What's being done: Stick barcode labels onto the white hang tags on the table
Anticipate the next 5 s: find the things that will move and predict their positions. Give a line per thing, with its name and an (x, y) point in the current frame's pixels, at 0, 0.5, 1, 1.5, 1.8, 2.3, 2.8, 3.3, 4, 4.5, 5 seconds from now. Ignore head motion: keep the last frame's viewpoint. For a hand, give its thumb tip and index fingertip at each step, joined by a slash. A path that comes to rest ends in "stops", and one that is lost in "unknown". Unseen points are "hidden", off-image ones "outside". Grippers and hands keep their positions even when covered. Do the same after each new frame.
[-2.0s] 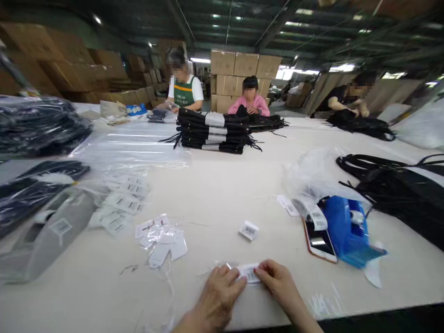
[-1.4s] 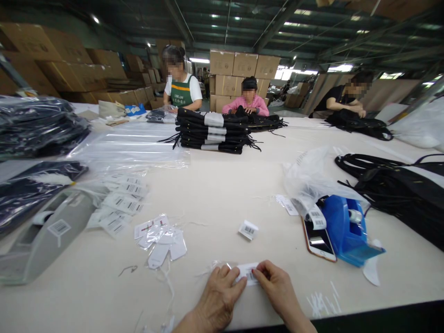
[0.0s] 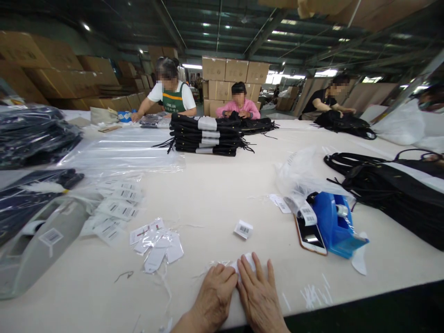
white hang tag with clear sleeve: (243, 263) (244, 268) (242, 270) (242, 279) (240, 285) (253, 278) (266, 271) (283, 226) (281, 206) stops
white hang tag with clear sleeve: (154, 260) (154, 260) (154, 260) (154, 260) (154, 260) (154, 260) (154, 260) (154, 260) (155, 258) (154, 253) (201, 284)
white barcode label: hidden (248, 266) (246, 270) (245, 279) (242, 284) (255, 277) (267, 271) (286, 227) (281, 208) stops
left hand: (231, 284)/(239, 283) (216, 280)/(219, 253) (220, 279)/(221, 267) (230, 269)/(232, 276) (238, 272)/(239, 278) (236, 275)/(231, 286) (216, 279)/(217, 284) (216, 260)/(215, 264) (155, 238)/(154, 228) (157, 258)/(150, 253) (207, 283)/(200, 280)
right hand: (242, 282)/(237, 262) (253, 276)/(247, 253) (250, 274)/(245, 264) (246, 276)/(244, 272) (247, 273)/(245, 267) (254, 274)/(253, 268) (272, 262)/(272, 253) (289, 225)/(293, 225) (262, 247)/(265, 240) (261, 250)/(263, 242) (227, 270)/(221, 274)

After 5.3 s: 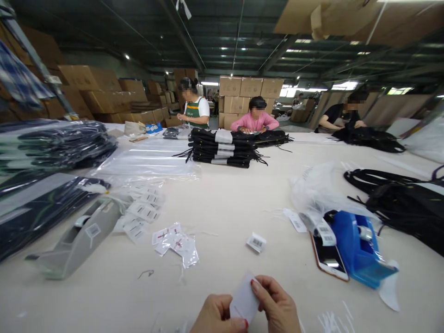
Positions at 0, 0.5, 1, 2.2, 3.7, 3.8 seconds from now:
white hang tag with clear sleeve: (245, 300) (249, 292) (244, 298) (260, 284) (260, 280) (260, 280)
white barcode label: (256, 242) (256, 242) (256, 242) (256, 242) (255, 300) (255, 300)
left hand: (250, 322)/(244, 324) (249, 311)/(243, 323) (246, 298)/(244, 304) (249, 292)/(246, 292) (260, 302)/(253, 309) (259, 302)/(252, 309)

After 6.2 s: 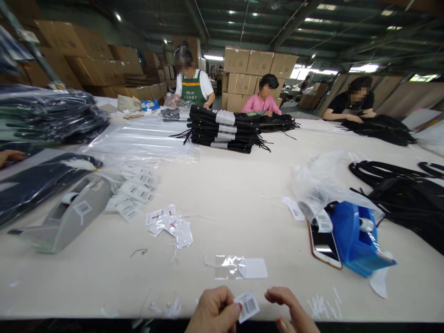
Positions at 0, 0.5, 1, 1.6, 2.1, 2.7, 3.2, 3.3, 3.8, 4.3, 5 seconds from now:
white hang tag with clear sleeve: (253, 268) (252, 266) (251, 266) (251, 265) (251, 263) (252, 266) (245, 267) (238, 267) (230, 269) (230, 272) (282, 228)
white barcode label: (247, 306) (265, 272) (254, 267) (254, 267) (253, 266) (254, 267) (247, 267) (239, 268) (231, 272) (232, 273) (284, 230)
left hand: (246, 301)/(234, 314) (234, 283)/(241, 288) (242, 280)/(247, 284) (245, 285)/(253, 271) (242, 284)/(252, 272) (239, 278)/(248, 263) (232, 272)/(235, 253) (233, 274)/(235, 254) (203, 262)/(206, 254) (202, 265)/(203, 268) (213, 250)/(217, 241)

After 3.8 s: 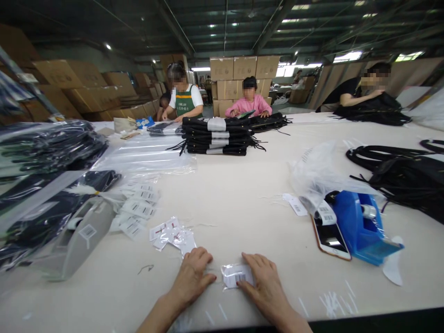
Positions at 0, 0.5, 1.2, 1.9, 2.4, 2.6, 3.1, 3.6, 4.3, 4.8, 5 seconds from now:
white hang tag with clear sleeve: (238, 276) (238, 279) (285, 227) (289, 201) stops
white hang tag with clear sleeve: (187, 243) (187, 243) (187, 243) (189, 247) (198, 245) (212, 248) (232, 260) (255, 266) (257, 278) (266, 268) (251, 261)
white barcode label: (239, 278) (240, 279) (287, 228) (288, 201) stops
left hand: (210, 272)/(213, 263) (209, 275)/(210, 278) (218, 258)/(221, 249) (188, 248)/(186, 235) (190, 229)/(184, 235) (200, 231)/(194, 239) (220, 256)/(218, 250) (252, 269)/(244, 281) (256, 272)/(252, 280) (242, 266)/(237, 274) (235, 263)/(231, 270)
right hand: (243, 280)/(242, 256) (244, 282)/(240, 270) (285, 231)/(282, 229) unknown

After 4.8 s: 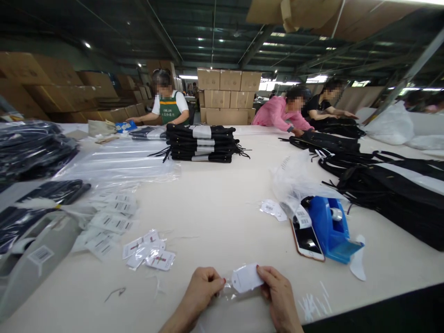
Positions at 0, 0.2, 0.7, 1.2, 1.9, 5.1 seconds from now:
white hang tag with clear sleeve: (247, 277) (234, 271) (232, 268) (232, 269) (230, 269) (233, 272)
left hand: (224, 278)/(219, 288) (217, 276)/(213, 284) (215, 265)/(213, 277) (202, 282)/(203, 281) (189, 280)/(191, 280) (260, 317)/(260, 311)
right hand: (257, 265)/(257, 276) (255, 264)/(256, 277) (246, 267)/(243, 262) stops

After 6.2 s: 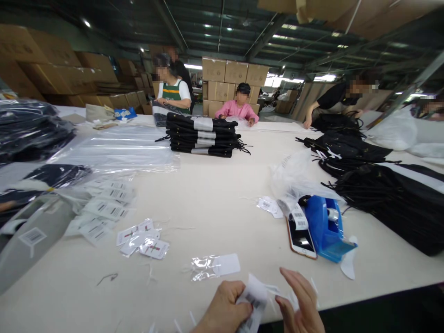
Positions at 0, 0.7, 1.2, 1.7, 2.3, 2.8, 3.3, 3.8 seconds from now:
strip of barcode labels: (253, 302) (256, 260) stops
white barcode label: hidden (265, 311) outside outside (242, 328) (244, 287) (236, 261) (229, 264)
left hand: (252, 307)/(255, 307) (256, 308)/(249, 318) (250, 307)/(245, 301) outside/(253, 312) (247, 296)/(239, 284) (234, 277)/(226, 270) (218, 296)/(221, 290) (217, 297)/(219, 289)
right hand: (276, 295)/(281, 274) (273, 311)/(278, 292) outside/(264, 298) outside/(257, 306) outside/(262, 300) (249, 296)/(248, 295) (239, 258)/(243, 262) (234, 261)/(234, 261)

